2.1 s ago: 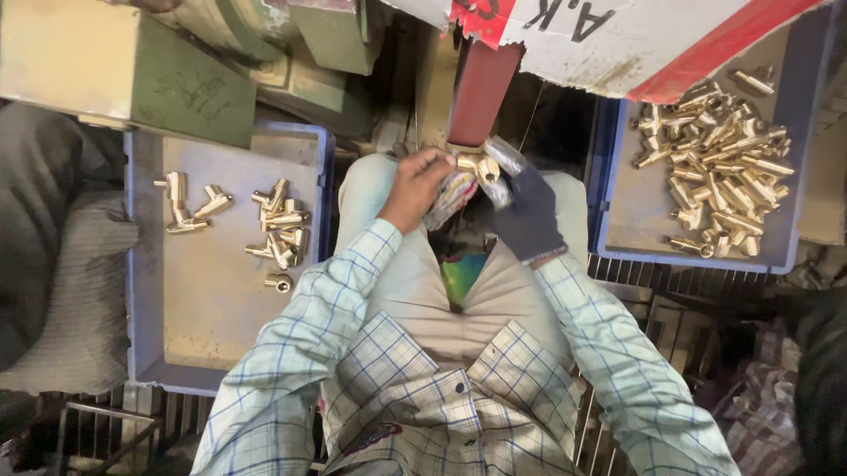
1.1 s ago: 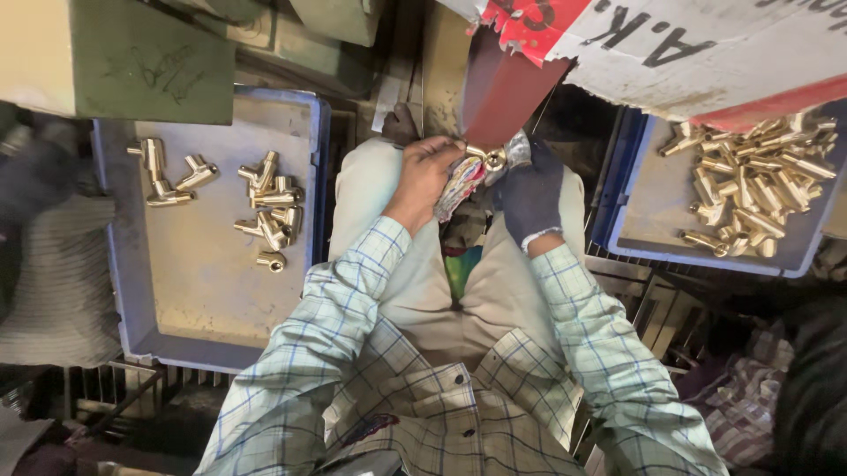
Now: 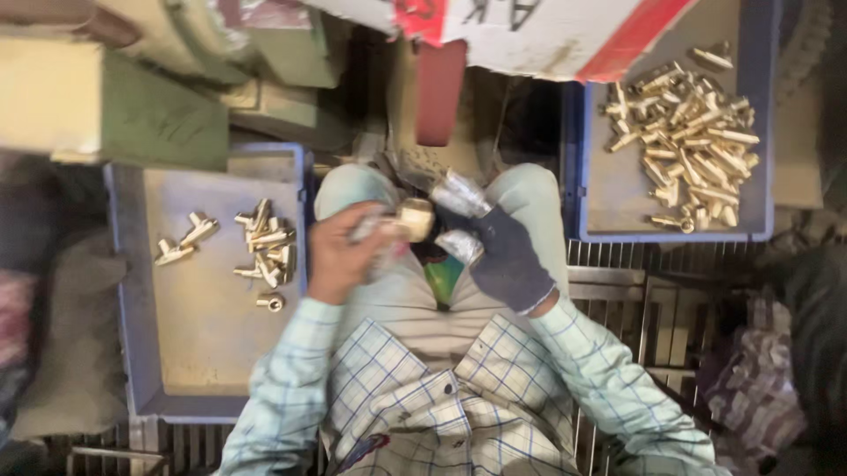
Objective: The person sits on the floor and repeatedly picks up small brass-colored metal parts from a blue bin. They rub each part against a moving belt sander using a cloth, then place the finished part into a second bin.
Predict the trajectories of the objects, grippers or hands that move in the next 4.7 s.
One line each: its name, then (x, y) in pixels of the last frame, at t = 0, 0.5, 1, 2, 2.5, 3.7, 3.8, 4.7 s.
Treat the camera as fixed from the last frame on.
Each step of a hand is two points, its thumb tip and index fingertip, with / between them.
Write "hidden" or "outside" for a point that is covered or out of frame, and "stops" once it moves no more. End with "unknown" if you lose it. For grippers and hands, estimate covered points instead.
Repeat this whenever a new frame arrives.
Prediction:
multicolored cloth rag: (377, 241) (267, 281) (253, 274) (449, 255) (429, 240) (420, 186) (418, 188) (421, 193)
brass tap fitting: hidden hidden hidden (517, 229) (449, 204) (438, 154) (437, 150) (442, 159)
left hand: (389, 225)/(383, 208) (251, 254)/(257, 257) (230, 258)/(237, 255) (426, 234)/(445, 225) (418, 207)/(429, 206) (412, 153)/(419, 155) (408, 148)/(419, 152) (413, 159)/(423, 163)
right hand: (453, 233)/(457, 191) (598, 131)/(611, 111) (598, 163)/(608, 149) (520, 239)/(515, 206) (459, 218)/(464, 183) (454, 139)/(446, 143) (451, 140)/(442, 145) (450, 167)/(451, 140)

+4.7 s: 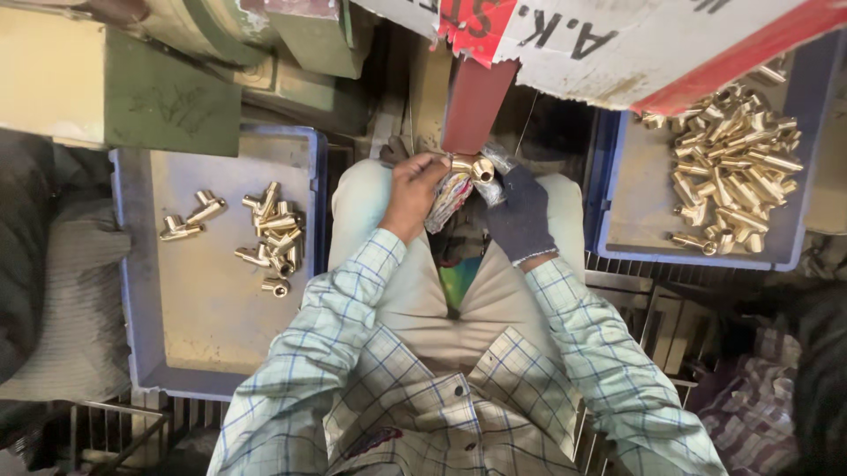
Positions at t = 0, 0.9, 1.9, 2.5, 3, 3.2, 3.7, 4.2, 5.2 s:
multicolored cloth rag: (449, 200) (447, 198) (283, 230) (280, 279) (282, 273) (270, 278) (279, 239) (436, 286) (437, 204)
brass tap fitting: (475, 168) (471, 169) (294, 200) hidden hidden hidden hidden hidden hidden
brass tap fitting: hidden hidden hidden hidden (615, 221) (623, 224) (711, 300) (481, 267) (453, 174)
left hand: (445, 164)/(454, 169) (445, 161)/(453, 166) (289, 220)/(281, 209) (269, 243)/(267, 253) (258, 242)/(267, 247) (240, 250)/(251, 254) (246, 227)/(271, 206) (421, 252)/(449, 246) (434, 172)/(439, 173)
right hand: (483, 178)/(488, 151) (492, 190)/(487, 196) (611, 176)/(627, 154) (633, 102)/(648, 78) (608, 233)/(617, 220) (611, 223)/(621, 212) (780, 303)/(706, 263) (468, 306)/(474, 247) (469, 176)/(471, 161)

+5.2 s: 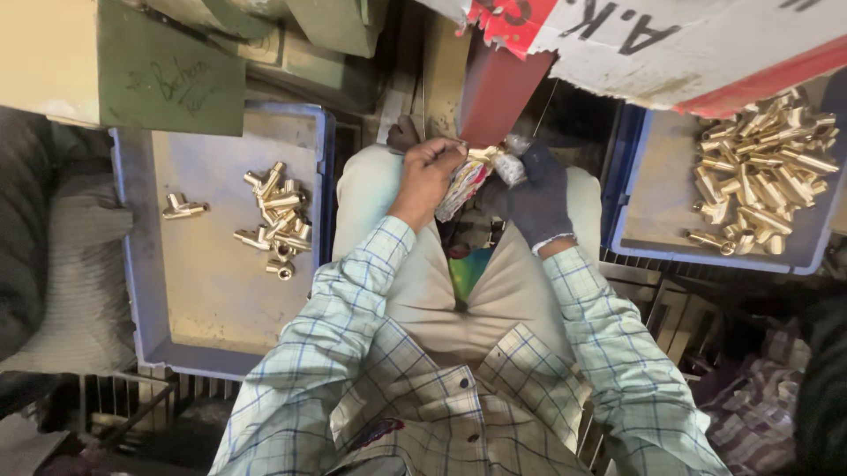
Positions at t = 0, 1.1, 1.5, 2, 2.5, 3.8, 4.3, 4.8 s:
multicolored cloth rag: (463, 186) (459, 269) (460, 195) (461, 191) (458, 186) (277, 254) (290, 213) (399, 240)
brass tap fitting: (483, 155) (497, 258) (489, 163) (487, 157) (484, 155) hidden hidden hidden
brass tap fitting: hidden hidden hidden hidden hidden hidden (800, 217) (551, 308)
left hand: (462, 151)/(467, 153) (468, 249)/(466, 226) (457, 157)/(465, 164) (464, 150)/(470, 157) (457, 145)/(464, 152) (278, 223)/(267, 234) (266, 184)/(276, 193) (373, 221)/(398, 207)
right hand: (502, 159)/(505, 141) (513, 274)/(523, 230) (499, 175)/(507, 148) (487, 181)/(514, 139) (503, 184)/(501, 178) (752, 237)/(770, 240) outside/(819, 226) (565, 307)/(559, 261)

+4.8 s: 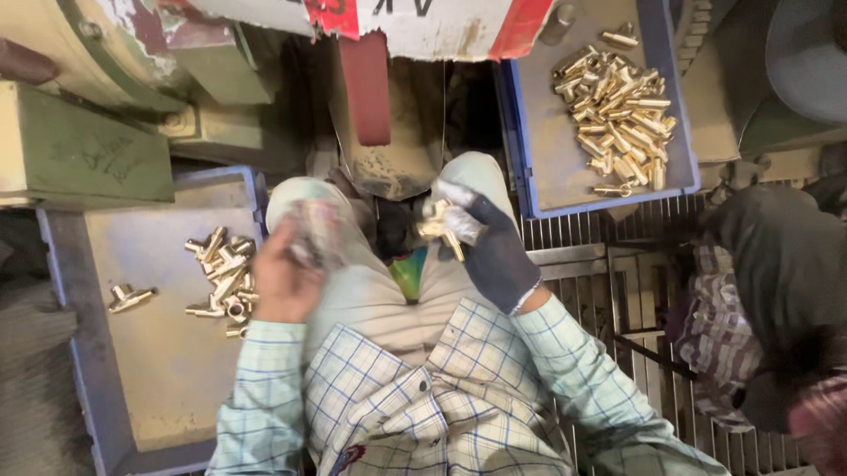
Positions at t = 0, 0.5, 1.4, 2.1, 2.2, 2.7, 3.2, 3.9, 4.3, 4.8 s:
multicolored cloth rag: (315, 233) (378, 255) (362, 181) (366, 229) (371, 221) (366, 186) (358, 180) (355, 212) (208, 278) (214, 301)
brass tap fitting: (442, 227) (403, 217) (381, 154) (400, 206) (400, 190) (383, 153) (376, 154) (388, 189) (195, 260) (180, 287)
left hand: (284, 220)/(305, 205) (361, 219)/(372, 212) (352, 146)/(359, 149) (363, 208)/(362, 194) (358, 191)/(362, 187) (354, 152)/(360, 155) (347, 147)/(354, 150) (378, 216)/(362, 191) (202, 261)/(194, 264) (199, 269)/(191, 278)
right hand: (447, 219)/(437, 191) (399, 222)/(394, 182) (389, 129)/(382, 135) (396, 212)/(387, 173) (408, 198)/(392, 162) (378, 160)/(377, 133) (385, 155)/(384, 134) (395, 193)/(381, 158) (528, 147)/(531, 129) (619, 79)/(654, 53)

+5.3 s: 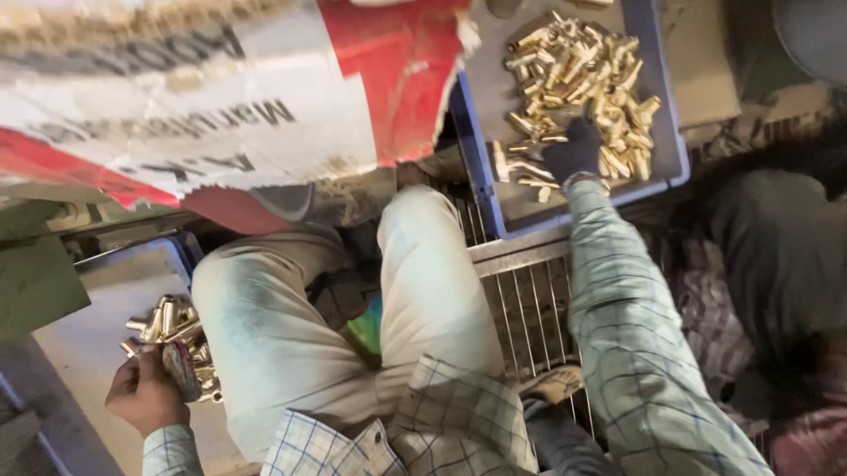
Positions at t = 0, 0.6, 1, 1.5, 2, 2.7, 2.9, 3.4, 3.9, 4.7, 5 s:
multicolored cloth rag: (181, 370) (167, 347) (156, 328) (285, 352) (306, 355) (300, 279) (296, 275) (277, 305) (294, 305) (289, 274) (291, 273)
brass tap fitting: (138, 349) hidden hidden hidden (118, 382) stops
brass tap fitting: hidden (607, 193) (499, 297) (329, 361) (310, 328) (297, 245) (306, 243) (286, 263) (294, 279) (291, 243) (306, 228)
left hand: (148, 348)/(156, 355) (165, 341)/(177, 327) (138, 337)/(166, 313) (253, 340)/(279, 311) (280, 331)/(292, 316) (280, 247)/(291, 247) (278, 243)/(290, 244) (260, 273)/(270, 264) (272, 276)/(288, 275) (272, 242)/(284, 247) (272, 242)/(281, 246)
right hand: (549, 143)/(554, 127) (598, 208)/(607, 166) (535, 296)/(488, 280) (334, 389)/(322, 333) (304, 357)/(298, 315) (308, 245)/(307, 228) (329, 228)/(322, 221) (294, 239)/(289, 257) (302, 297)/(283, 272) (312, 236)/(310, 225) (343, 244)/(343, 247)

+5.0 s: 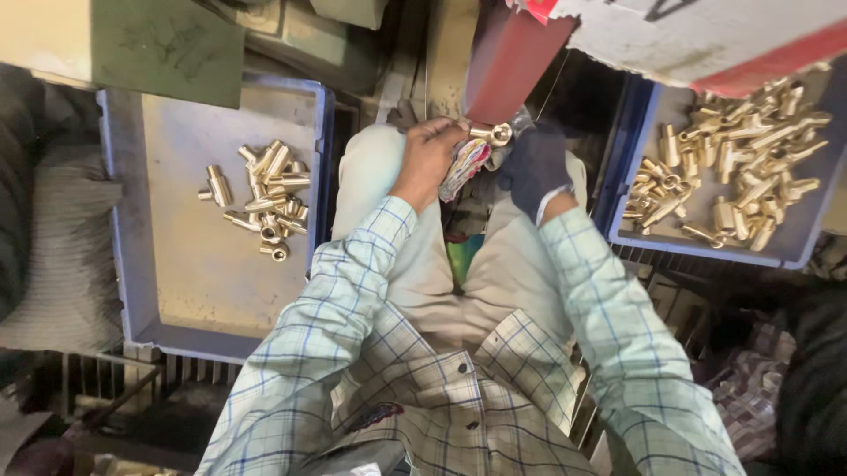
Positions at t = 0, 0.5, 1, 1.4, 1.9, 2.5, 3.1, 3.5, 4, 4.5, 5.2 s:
multicolored cloth rag: (464, 167) (454, 225) (255, 241) (297, 175) (500, 291) (465, 188) (465, 175) (463, 177) (466, 233) (468, 178) (462, 174)
brass tap fitting: (491, 134) (494, 215) hidden hidden hidden hidden hidden hidden hidden hidden hidden
brass tap fitting: hidden hidden hidden (677, 214) (568, 255) (499, 153) (492, 151) (500, 141) (503, 209) (501, 144) (487, 144)
left hand: (466, 129)/(470, 137) (473, 231)/(470, 201) (253, 214)/(238, 212) (267, 147)/(292, 142) (495, 246)/(519, 240) (470, 150)/(475, 154) (467, 133)/(474, 140) (468, 135)/(475, 141) (467, 194)/(472, 191) (470, 140)/(478, 149) (462, 134)/(469, 146)
right hand: (504, 168)/(503, 170) (530, 233)/(538, 192) (647, 215)/(677, 222) (677, 205)/(690, 192) (557, 290)/(586, 221) (511, 169)/(521, 133) (520, 137)/(513, 139) (508, 138)/(499, 143) (516, 228)/(527, 186) (501, 158)/(511, 133) (507, 181)/(508, 177)

